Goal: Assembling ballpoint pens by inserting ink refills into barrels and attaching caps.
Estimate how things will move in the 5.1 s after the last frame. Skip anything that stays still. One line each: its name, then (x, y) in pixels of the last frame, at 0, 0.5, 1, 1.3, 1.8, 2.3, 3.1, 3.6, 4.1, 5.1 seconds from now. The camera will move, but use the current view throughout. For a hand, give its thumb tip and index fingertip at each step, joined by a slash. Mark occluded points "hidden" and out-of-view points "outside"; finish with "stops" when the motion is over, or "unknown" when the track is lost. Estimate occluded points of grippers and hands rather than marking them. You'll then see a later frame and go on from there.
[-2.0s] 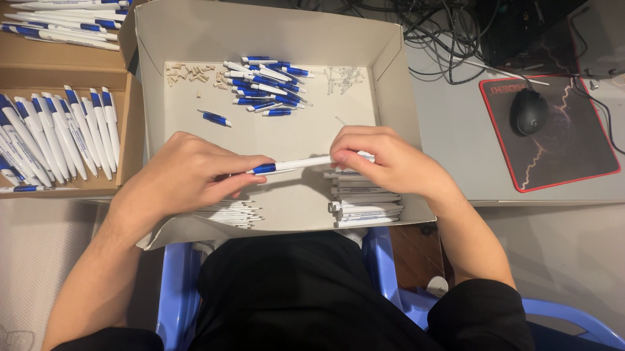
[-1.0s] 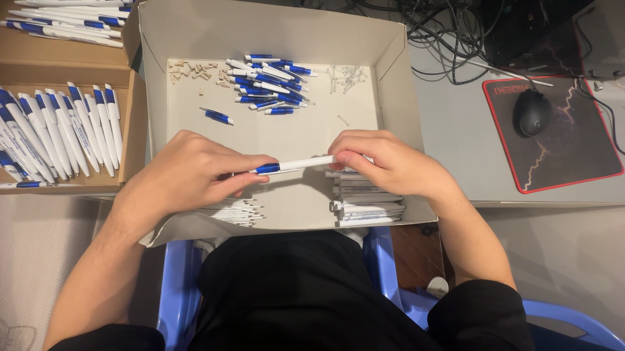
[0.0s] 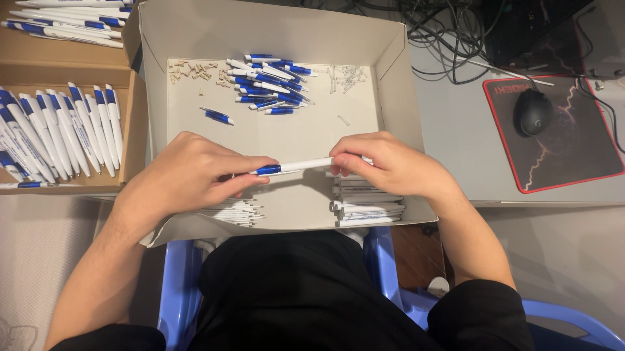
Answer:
white pen barrel: (322, 162) (322, 163) (322, 163) (322, 164) (324, 165) (325, 167) (332, 155) (361, 121) (369, 118) (352, 132)
blue pen cap with white clip: (267, 170) (267, 171) (268, 171) (268, 172) (269, 172) (271, 173) (266, 147) (232, 94) (168, 35) (264, 52)
left hand: (262, 178)/(275, 165) (263, 178)/(275, 165) (263, 179)/(275, 165) (262, 179)/(274, 166) (262, 179)/(275, 166) (263, 180)/(277, 167) (252, 153)/(266, 147) (219, 109)/(236, 111) (155, 39)/(154, 23) (249, 48)/(250, 47)
right hand: (338, 158)/(333, 170) (337, 159)/(332, 169) (336, 163)/(332, 167) (335, 167)/(334, 167) (333, 172)/(334, 168) (333, 172)/(334, 170) (339, 159)/(336, 162) (365, 133)/(357, 134) (375, 129)/(373, 131) (365, 142)/(363, 145)

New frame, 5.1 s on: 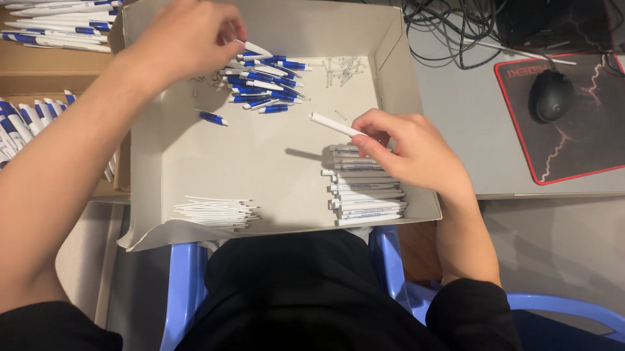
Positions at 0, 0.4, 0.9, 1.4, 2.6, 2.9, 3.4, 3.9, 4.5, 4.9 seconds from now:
white pen barrel: (344, 129) (342, 137) (341, 139) (341, 135) (361, 124) (359, 127) (355, 129) (352, 133) (335, 148) (339, 143)
blue pen cap with white clip: (252, 48) (259, 59) hidden hidden hidden hidden hidden hidden hidden hidden
thin white ink refill: hidden hidden hidden (304, 135) (259, 145) (238, 175) (212, 189) hidden hidden hidden
left hand: (236, 44)/(237, 43) (244, 52)/(238, 47) (297, 153)/(302, 146) (285, 139)/(288, 144) (205, 145)/(211, 153) (197, 165)/(179, 184) (155, 178)/(159, 189) (211, 184)/(198, 202) (310, 173)/(316, 175) (306, 163)/(310, 175)
right hand: (358, 139)/(356, 142) (359, 141)/(353, 140) (357, 139)/(344, 135) (358, 136)/(341, 131) (375, 127)/(366, 130) (372, 131)/(365, 131) (371, 135)/(364, 133) (367, 134)/(359, 133) (354, 146)/(337, 143) (355, 143)/(339, 140)

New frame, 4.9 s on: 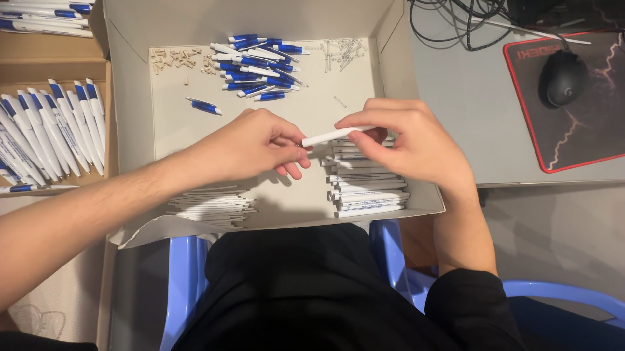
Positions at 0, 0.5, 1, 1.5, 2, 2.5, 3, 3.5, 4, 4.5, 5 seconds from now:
white pen barrel: (338, 134) (356, 137) (371, 186) (371, 195) hidden hidden hidden hidden hidden hidden hidden
white pen barrel: (93, 141) (93, 141) (93, 141) (93, 141) (93, 141) (93, 141) (93, 141) (93, 141) (109, 62) (313, 122) (331, 130)
blue pen cap with white clip: (80, 92) (80, 92) (80, 92) (80, 92) (80, 92) (80, 92) (80, 92) (130, 104) (184, 117) (243, 131) (269, 131)
left hand: (304, 155)/(308, 167) (300, 91)/(295, 100) (326, 48)/(325, 52) (325, 51)/(295, 43) outside/(6, 59) (51, 93)/(27, 71) (100, 81)/(82, 77) (89, 74)/(80, 71) (52, 148)/outside (243, 150)/(233, 138) (250, 138)/(258, 126)
right hand: (355, 133)/(338, 131) (375, 137)/(361, 131) (385, 191)/(378, 185) (386, 193)/(397, 199) (380, 197)/(376, 186) (378, 177)/(371, 169) (375, 179)/(366, 169) (369, 170)/(370, 174) (396, 130)/(383, 110) (331, 142)/(312, 115) (348, 132)/(327, 127)

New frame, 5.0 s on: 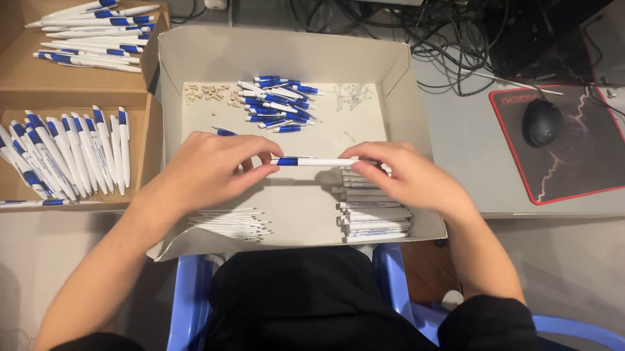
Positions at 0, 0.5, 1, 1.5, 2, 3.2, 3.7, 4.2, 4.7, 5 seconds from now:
white pen barrel: (337, 162) (340, 169) (342, 174) (340, 179) (335, 181) (332, 176) (323, 184) stops
blue pen cap with white clip: (285, 161) (292, 173) (295, 180) (292, 182) (285, 185) (278, 173) (269, 185) stops
left hand: (270, 166)/(277, 156) (280, 184)/(287, 172) (285, 184)/(289, 179) (287, 187)/(286, 185) (288, 190)/(285, 194) (262, 177)/(277, 170) (256, 187)/(266, 179) stops
right hand: (356, 164)/(337, 159) (356, 165)/(345, 173) (360, 167)/(361, 185) (359, 175)/(354, 187) (360, 175)/(359, 186) (362, 171)/(362, 189) (360, 181)/(358, 190) (362, 178)/(361, 184) (361, 174)/(360, 179) (359, 178)/(362, 178)

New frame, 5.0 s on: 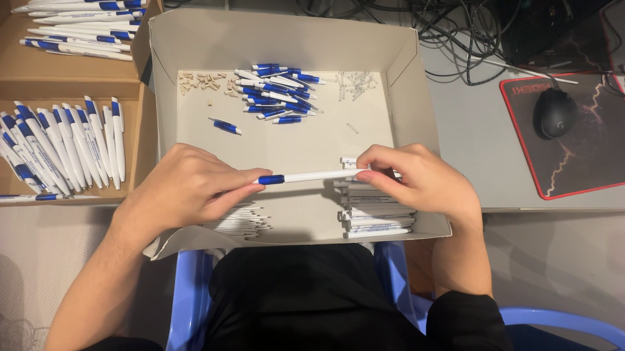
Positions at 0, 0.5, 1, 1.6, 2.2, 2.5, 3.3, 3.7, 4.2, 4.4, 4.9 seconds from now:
right hand: (362, 175)/(366, 175) (363, 173)/(364, 177) (365, 172)/(363, 180) (364, 172)/(361, 177) (363, 174)/(360, 176) (362, 179)/(354, 170) (362, 174)/(358, 176) (361, 176)/(355, 172) (359, 181)/(354, 170) (362, 175)/(357, 176) (361, 178)/(354, 178)

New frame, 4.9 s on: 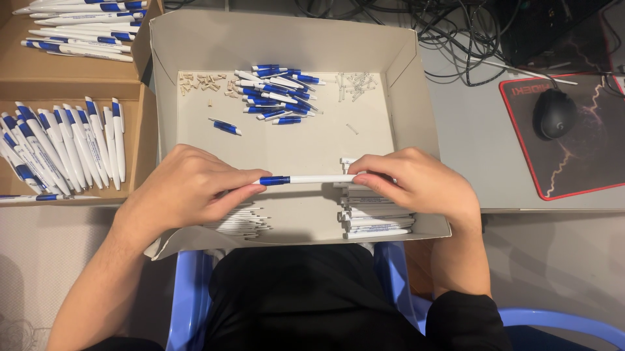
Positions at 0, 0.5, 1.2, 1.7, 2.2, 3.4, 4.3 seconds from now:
white pen barrel: (332, 178) (335, 171) (339, 163) (338, 167) (338, 170) (341, 174) (343, 167)
blue pen cap with white clip: (273, 180) (271, 174) (253, 179) (225, 158) (170, 60) (266, 74) hidden
left hand: (259, 184)/(264, 180) (257, 181)/(266, 172) (237, 181)/(259, 172) (207, 160)/(227, 155) (149, 51)/(131, 56) (262, 74)/(244, 78) (295, 177)/(291, 170)
right hand: (360, 178)/(354, 178) (362, 176)/(357, 169) (366, 171)/(361, 167) (365, 173)/(361, 169) (364, 176)/(360, 170) (367, 178)/(363, 174) (372, 172)/(365, 171)

